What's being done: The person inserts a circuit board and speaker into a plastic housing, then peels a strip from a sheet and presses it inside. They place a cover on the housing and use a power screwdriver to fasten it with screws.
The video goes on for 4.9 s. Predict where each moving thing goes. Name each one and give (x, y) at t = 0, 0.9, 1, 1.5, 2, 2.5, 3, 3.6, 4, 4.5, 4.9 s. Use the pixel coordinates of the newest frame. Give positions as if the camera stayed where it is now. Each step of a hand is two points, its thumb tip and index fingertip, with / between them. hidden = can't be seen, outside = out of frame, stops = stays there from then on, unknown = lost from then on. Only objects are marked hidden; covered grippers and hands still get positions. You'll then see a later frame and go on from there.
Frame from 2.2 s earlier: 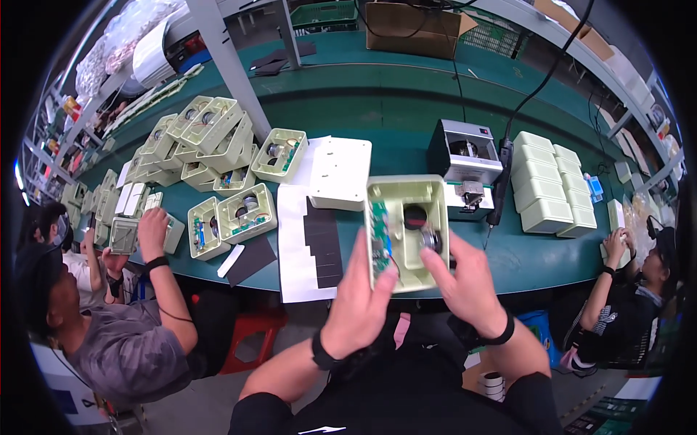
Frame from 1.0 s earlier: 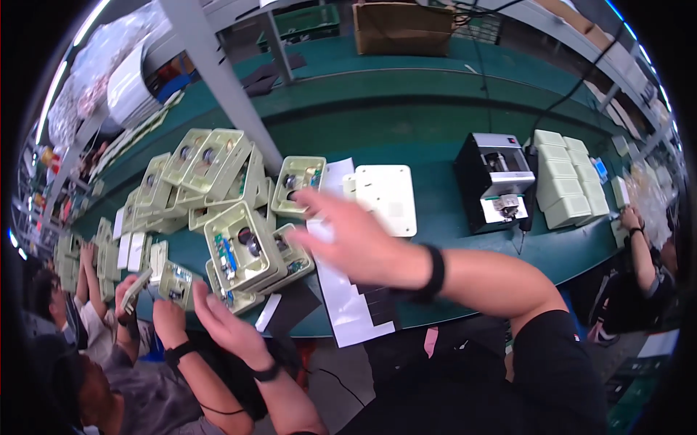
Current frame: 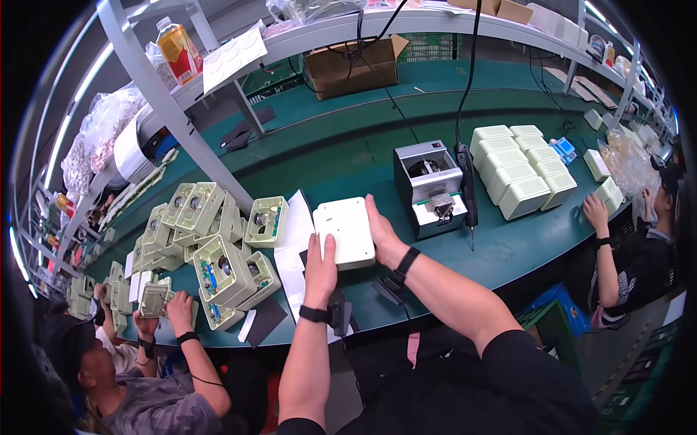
closed pale green housing with cover: (344, 233) (431, 258) (430, 260) (434, 261) (435, 262) (436, 261) (436, 262) (441, 260) stops
black corded power screwdriver: (467, 185) (469, 183) (466, 185) (490, 154) (472, 171) (486, 182) (474, 187) (481, 167) (465, 171) (432, 198) (432, 198)
left hand: (328, 238)/(321, 232) (421, 296)/(395, 242) (423, 295)/(393, 243) (429, 295)/(398, 246) (431, 294)/(399, 246) (431, 294)/(406, 246) (431, 295)/(416, 250) (437, 293)/(421, 247) (443, 287)/(413, 241) (446, 283)/(418, 242) (446, 283)/(419, 242)
right hand: (369, 197)/(346, 210) (473, 181)/(478, 187) (461, 169)/(462, 178) (491, 136)/(487, 139) (466, 157)/(466, 161) (483, 173)/(483, 171) (466, 185)/(468, 182) (476, 160)/(476, 160) (463, 162)/(461, 159) (420, 204)/(425, 194) (417, 206)/(422, 198)

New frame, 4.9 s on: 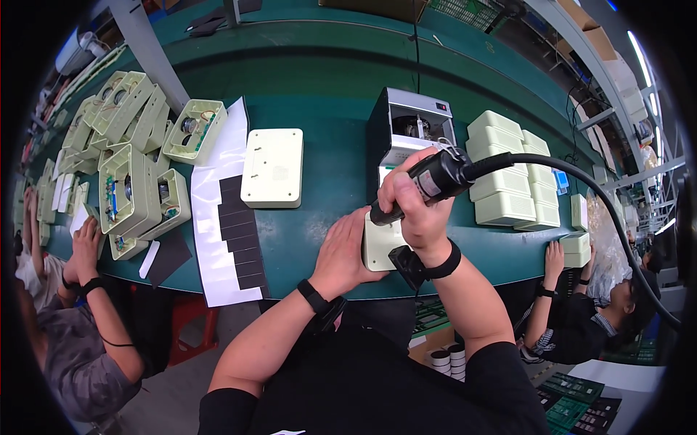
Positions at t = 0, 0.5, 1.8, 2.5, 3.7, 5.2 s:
black corded power screwdriver: (421, 186) (501, 166) (484, 203) (446, 205) (486, 211) (492, 170)
right hand: (391, 178)/(401, 168) (497, 137)/(495, 135) (476, 184)/(475, 172) (440, 189)/(448, 185) (478, 182)/(471, 175) (494, 142)/(492, 138)

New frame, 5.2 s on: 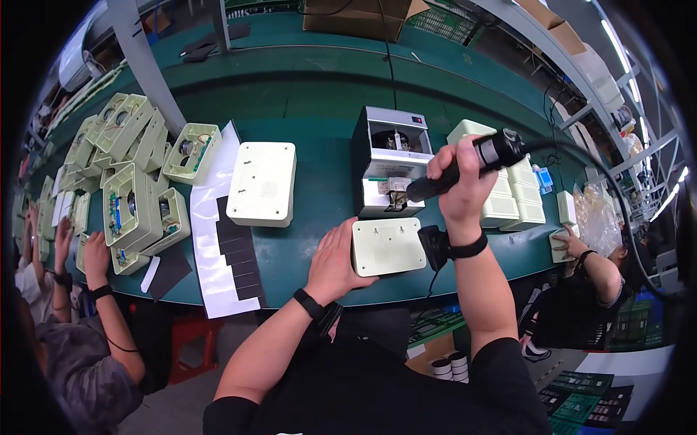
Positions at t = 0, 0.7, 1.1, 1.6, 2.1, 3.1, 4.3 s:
closed pale green housing with cover: (388, 246) (386, 242) (385, 240) (385, 241) (384, 239) (383, 250) (495, 228)
black corded power screwdriver: (464, 165) (468, 154) (490, 207) (488, 232) (470, 233) (511, 275) (480, 265)
left hand: (372, 274)/(355, 218) (368, 273)/(348, 213) (367, 273)/(344, 211) (366, 273)/(344, 212) (367, 273)/(347, 213) (348, 273)/(340, 233) (283, 213)/(232, 187)
right hand: (462, 139)/(461, 136) (461, 125)/(457, 128) (488, 183)/(480, 178) (480, 220)/(479, 207) (460, 224)/(463, 213) (526, 255)/(515, 249) (481, 253)/(486, 247)

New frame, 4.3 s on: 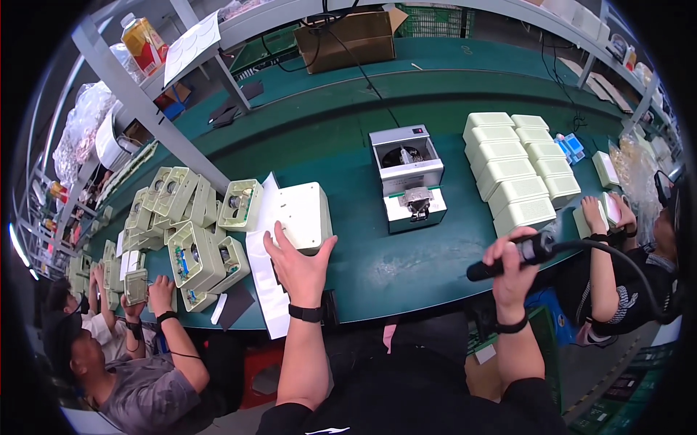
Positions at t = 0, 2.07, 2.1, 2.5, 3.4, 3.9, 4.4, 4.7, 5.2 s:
closed pale green housing with cover: (300, 215) (418, 258) (418, 259) (417, 260) (417, 259) (417, 258) (436, 256) stops
black corded power screwdriver: (511, 256) (467, 190) (467, 191) (472, 175) (441, 209) (437, 211) (453, 168) (440, 189) (426, 199)
left hand: (326, 241)/(279, 227) (403, 292)/(380, 239) stops
right hand: (508, 243)/(514, 236) (448, 180)/(454, 179) (449, 180)/(454, 179) (448, 156)/(452, 156) (422, 202)/(429, 193) (418, 204)/(426, 193) (439, 148)/(441, 145) (422, 177)/(425, 169) (404, 194)/(412, 187)

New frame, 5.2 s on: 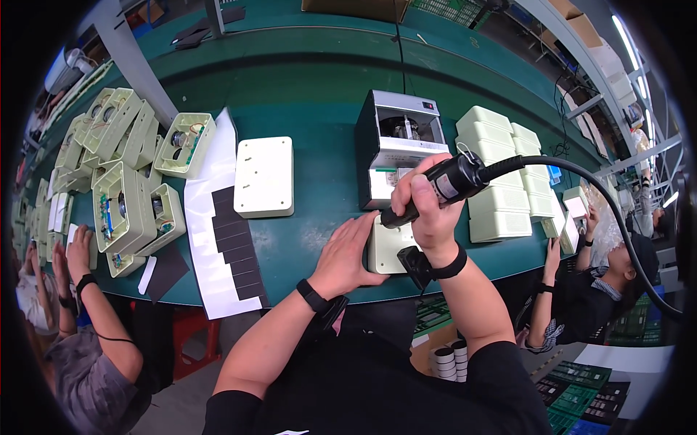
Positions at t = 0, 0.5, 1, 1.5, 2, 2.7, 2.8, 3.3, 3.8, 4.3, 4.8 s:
black corded power screwdriver: (433, 190) (492, 162) (475, 242) (434, 250) (493, 208) (523, 251) (522, 252) (499, 244) stops
right hand: (410, 177)/(417, 171) (490, 133)/(485, 128) (471, 236)/(464, 211) (407, 255)/(422, 227) (485, 195)/(482, 174) (524, 238)/(524, 223) (520, 240)/(524, 225) (493, 232)/(495, 222) (487, 232)/(490, 220) (488, 234)/(489, 222) (484, 238)/(485, 222)

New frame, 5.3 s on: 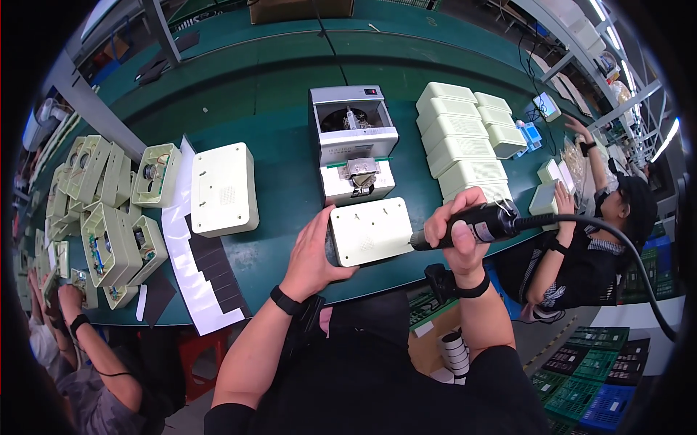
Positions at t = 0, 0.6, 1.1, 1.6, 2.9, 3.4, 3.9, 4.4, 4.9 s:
closed pale green housing with cover: (371, 232) (371, 231) (373, 238) (375, 243) hidden (370, 240) (364, 221) (418, 235) (479, 222)
black corded power screwdriver: (464, 227) (463, 224) (443, 163) (437, 156) (468, 228) (461, 228) (533, 221) (518, 289) (518, 310)
left hand: (354, 268)/(331, 206) (353, 267)/(331, 206) (350, 264)/(341, 209) (349, 257)/(343, 214) unknown
right hand: (449, 228)/(456, 208) (448, 217)/(456, 203) (426, 125)/(426, 144) (422, 112)/(422, 135) (444, 222)/(452, 205) (436, 224)/(443, 205) (566, 194)/(540, 182) (541, 276)/(528, 266) (532, 302)/(528, 290)

